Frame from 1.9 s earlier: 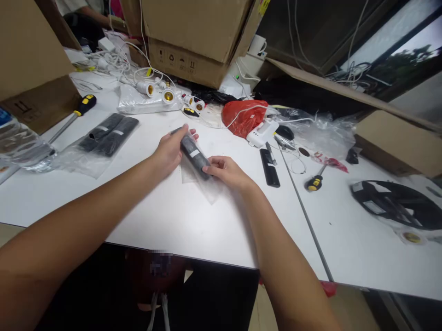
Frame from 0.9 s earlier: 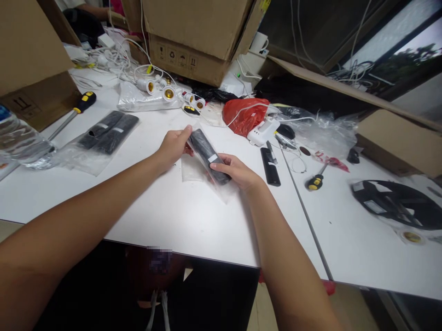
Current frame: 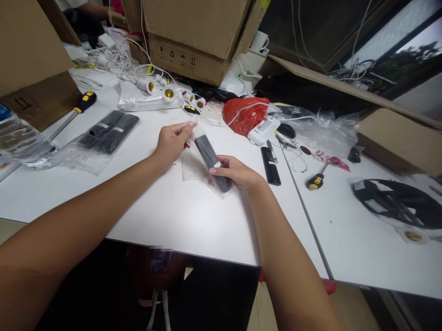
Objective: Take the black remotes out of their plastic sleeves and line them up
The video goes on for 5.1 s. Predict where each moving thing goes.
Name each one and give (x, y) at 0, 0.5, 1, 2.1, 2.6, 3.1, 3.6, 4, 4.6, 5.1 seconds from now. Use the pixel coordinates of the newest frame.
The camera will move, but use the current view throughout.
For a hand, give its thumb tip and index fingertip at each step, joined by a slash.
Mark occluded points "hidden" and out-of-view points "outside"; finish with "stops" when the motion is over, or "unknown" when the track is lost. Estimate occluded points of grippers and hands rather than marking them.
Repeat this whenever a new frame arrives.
black remote with white label: (213, 164) (213, 160) (214, 166) (258, 153) (257, 154) (257, 157) (259, 161) stops
clear plastic sleeve: (210, 160) (205, 152) (198, 147) (184, 140) (186, 143) (188, 145) (188, 145) (189, 146) stops
left hand: (195, 123)/(195, 132) (198, 127)/(195, 135) (185, 107)/(190, 119) (157, 111)/(164, 107) (161, 114)/(168, 111) (164, 116)/(171, 114) stops
right hand: (210, 172)/(210, 171) (211, 170)/(212, 168) (209, 173)/(211, 169) (255, 160)/(264, 155) (254, 159)/(268, 158) (253, 159)/(267, 159) (254, 162)/(269, 158) (255, 161)/(270, 161) (255, 166)/(271, 167) (258, 163)/(275, 165)

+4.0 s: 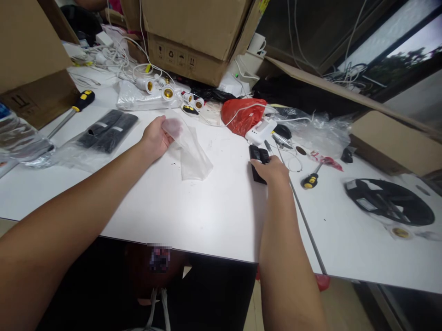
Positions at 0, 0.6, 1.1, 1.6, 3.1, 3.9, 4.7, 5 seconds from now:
clear plastic sleeve: (189, 146) (189, 148) (190, 147) (190, 148) (198, 147) (198, 147) (199, 146) (203, 139)
left hand: (165, 117)/(172, 115) (164, 117)/(171, 115) (166, 118)/(172, 115) (167, 117)/(173, 117) (171, 114)/(180, 116) (172, 116)/(169, 126) (169, 113)/(165, 116) (172, 117)/(163, 109)

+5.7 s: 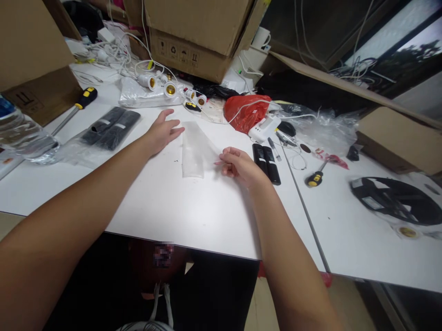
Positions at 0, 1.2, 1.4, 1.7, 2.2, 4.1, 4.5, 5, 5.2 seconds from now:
clear plastic sleeve: (202, 146) (191, 158) (192, 154) (194, 154) (196, 159) stops
black remote with white label: (119, 130) (119, 130) (119, 130) (119, 130) (119, 130) (202, 132) (217, 139) stops
clear plastic sleeve: (114, 137) (114, 137) (114, 137) (114, 137) (114, 137) (204, 145) (220, 149) stops
left hand: (181, 122)/(176, 110) (208, 138)/(209, 129) (206, 141)/(206, 133) (206, 140)/(204, 127) (207, 142)/(205, 129) (210, 112)/(199, 112) (207, 105)/(205, 122) stops
right hand: (219, 157)/(226, 156) (211, 144)/(206, 148) (200, 152)/(195, 155) (196, 157)/(191, 160) (205, 150)/(201, 152) (228, 141)/(215, 152) (219, 153)/(217, 151) stops

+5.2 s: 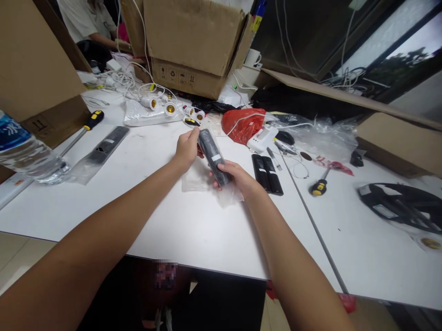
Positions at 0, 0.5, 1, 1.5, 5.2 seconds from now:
black remote with white label: (213, 157) (217, 160) (221, 165) (219, 163) (246, 160)
clear plastic sleeve: (217, 165) (221, 169) (223, 174) (220, 167) hidden
left hand: (201, 122)/(204, 139) (203, 124)/(207, 140) (211, 128)/(212, 144) (209, 127)/(209, 140) unknown
right hand: (218, 166)/(215, 167) (217, 167)/(215, 170) (218, 168)/(210, 169) (216, 171)/(211, 171) (243, 171)/(239, 164)

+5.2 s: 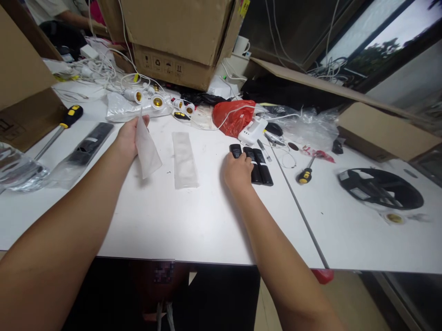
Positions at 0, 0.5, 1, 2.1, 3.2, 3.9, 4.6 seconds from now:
black remote with white label: (237, 154) (239, 154) (238, 153) (241, 162) stops
clear plastic sleeve: hidden hidden (153, 150) (156, 149) (157, 146) (178, 151) (182, 149)
right hand: (234, 165)/(231, 158) (237, 164)/(233, 160) (236, 160)/(236, 156) (234, 169)/(255, 154) (198, 157)/(201, 148) (191, 161)/(192, 163) (208, 149)/(216, 161)

